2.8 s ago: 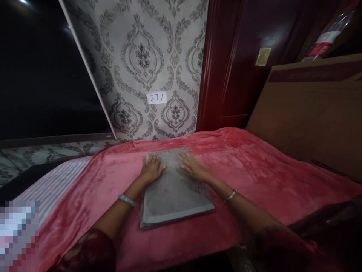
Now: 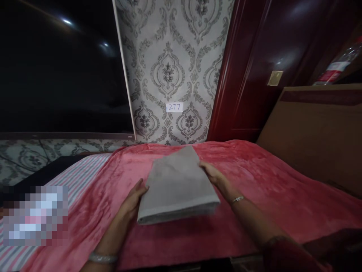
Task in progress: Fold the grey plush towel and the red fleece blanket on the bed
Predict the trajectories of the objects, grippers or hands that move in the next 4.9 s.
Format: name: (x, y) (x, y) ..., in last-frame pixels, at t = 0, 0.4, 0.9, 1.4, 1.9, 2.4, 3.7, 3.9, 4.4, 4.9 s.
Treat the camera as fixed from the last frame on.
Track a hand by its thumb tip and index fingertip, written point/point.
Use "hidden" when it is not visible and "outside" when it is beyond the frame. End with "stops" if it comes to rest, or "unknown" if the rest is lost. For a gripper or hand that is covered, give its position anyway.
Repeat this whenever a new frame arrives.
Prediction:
folded grey plush towel: (177, 184) (176, 191) (176, 180) (176, 183) (173, 191) stops
left hand: (151, 186)/(145, 180) (156, 178)/(149, 173) (155, 172)/(147, 164) (158, 188)/(149, 175) (149, 187)/(149, 176) (169, 173)/(164, 164) (166, 169)/(168, 165) (165, 172)/(167, 166) (186, 152)/(190, 154) (189, 160)/(192, 163)
right hand: (195, 166)/(192, 169) (194, 175)/(193, 179) (194, 168)/(192, 166) (195, 186)/(195, 174) (200, 180)/(196, 175) (167, 166)/(161, 162) (159, 211)/(153, 191) (164, 264)/(147, 230) (182, 172)/(177, 169) (183, 194)/(175, 181)

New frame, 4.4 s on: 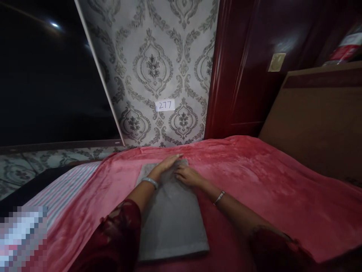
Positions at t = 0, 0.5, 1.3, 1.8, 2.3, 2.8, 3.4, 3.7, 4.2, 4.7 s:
left hand: (180, 156)/(185, 157) (184, 165)/(189, 166) (178, 188)/(173, 174) (178, 249)/(179, 216) (153, 193)/(149, 179) (155, 233)/(154, 205) (124, 262)/(133, 245) (115, 253)/(120, 244) (149, 252)/(151, 225) (137, 248)/(142, 225)
right hand: (176, 179)/(171, 176) (176, 208)/(167, 192) (172, 172)/(165, 166) (164, 179)/(161, 173) (151, 172)/(145, 168) (146, 178)/(142, 173) (134, 241)/(126, 221) outside (174, 260)/(163, 233) (197, 241)/(191, 210)

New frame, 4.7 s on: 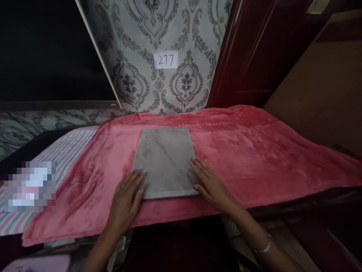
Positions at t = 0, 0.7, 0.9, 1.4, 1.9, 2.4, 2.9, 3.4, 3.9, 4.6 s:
folded grey plush towel: (166, 159) (166, 159) (166, 159) (166, 159) (166, 159) (166, 159) (167, 166) (165, 165) (165, 164) (163, 163)
left hand: (142, 191)/(145, 176) (143, 190)/(146, 180) (142, 190)/(146, 180) (142, 190)/(146, 181) (129, 187)/(131, 179) (126, 184)/(127, 174) (133, 180)/(134, 168) (135, 171)/(130, 161) (139, 165)/(137, 154) (156, 185)/(154, 169)
right hand: (193, 186)/(189, 164) (178, 150)/(180, 134) (174, 154)/(177, 141) (191, 195)/(187, 176) (194, 162)/(199, 152) (193, 166)/(190, 161) (186, 167)/(183, 167) (188, 167)/(184, 162) (191, 165)/(192, 153) (143, 154)/(139, 146)

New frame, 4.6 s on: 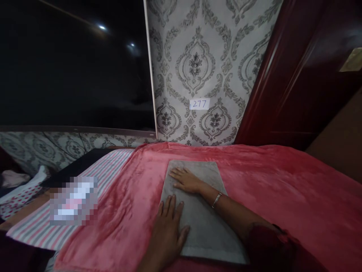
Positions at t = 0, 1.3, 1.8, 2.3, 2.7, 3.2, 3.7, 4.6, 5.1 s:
left hand: (185, 226)/(183, 203) (180, 221)/(183, 203) (181, 220)/(182, 203) (167, 219)/(169, 209) (163, 226)/(167, 217) (144, 233)/(147, 215) (143, 233)/(145, 214) (162, 224)/(166, 219) (159, 210)/(157, 204)
right hand: (173, 184)/(169, 173) (196, 173)/(194, 164) (198, 168)/(197, 161) (192, 254)/(175, 228) (180, 173)/(179, 163) (168, 248)/(152, 225) (163, 224)/(153, 205) (214, 268)/(195, 227) (234, 197)/(229, 183)

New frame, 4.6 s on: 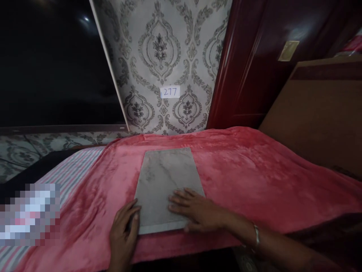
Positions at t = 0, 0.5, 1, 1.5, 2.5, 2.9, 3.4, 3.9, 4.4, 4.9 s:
left hand: (136, 215)/(141, 209) (130, 203)/(131, 198) (137, 187)/(135, 181) (139, 188)/(139, 179) (141, 188)/(137, 177) (141, 188)/(136, 176) (140, 184)/(136, 177) (188, 164)/(186, 154) (187, 156)/(189, 152) (185, 156)/(189, 153)
right hand: (183, 237)/(167, 209) (202, 176)/(200, 165) (196, 176)/(191, 171) (192, 175)/(189, 179) (193, 175)/(190, 177) (192, 178)/(189, 177) (194, 189)/(192, 171) (199, 200)/(200, 180) (204, 188)/(198, 178) (187, 201)/(180, 181)

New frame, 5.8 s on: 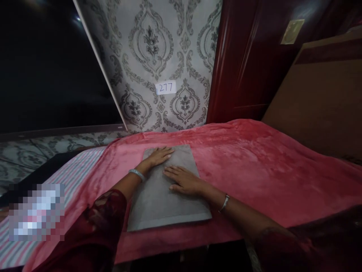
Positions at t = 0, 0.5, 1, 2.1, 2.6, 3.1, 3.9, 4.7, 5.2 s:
folded grey plush towel: (168, 183) (168, 183) (168, 183) (168, 183) (168, 183) (168, 183) (167, 184) (166, 186) (164, 173)
left hand: (171, 157)/(174, 151) (170, 159)/(174, 153) (155, 161)/(159, 155) (156, 162)/(159, 155) (169, 163)/(172, 156) (164, 161)/(167, 156) (142, 179)/(142, 179) (142, 179)/(143, 175) unknown
right hand: (168, 193)/(161, 175) (172, 260)/(154, 223) (145, 203)/(138, 186) (128, 267)/(112, 243) (166, 198)/(160, 181) (191, 199)/(184, 185) (193, 169)/(190, 172) (189, 167)/(187, 172) (189, 163)/(188, 162)

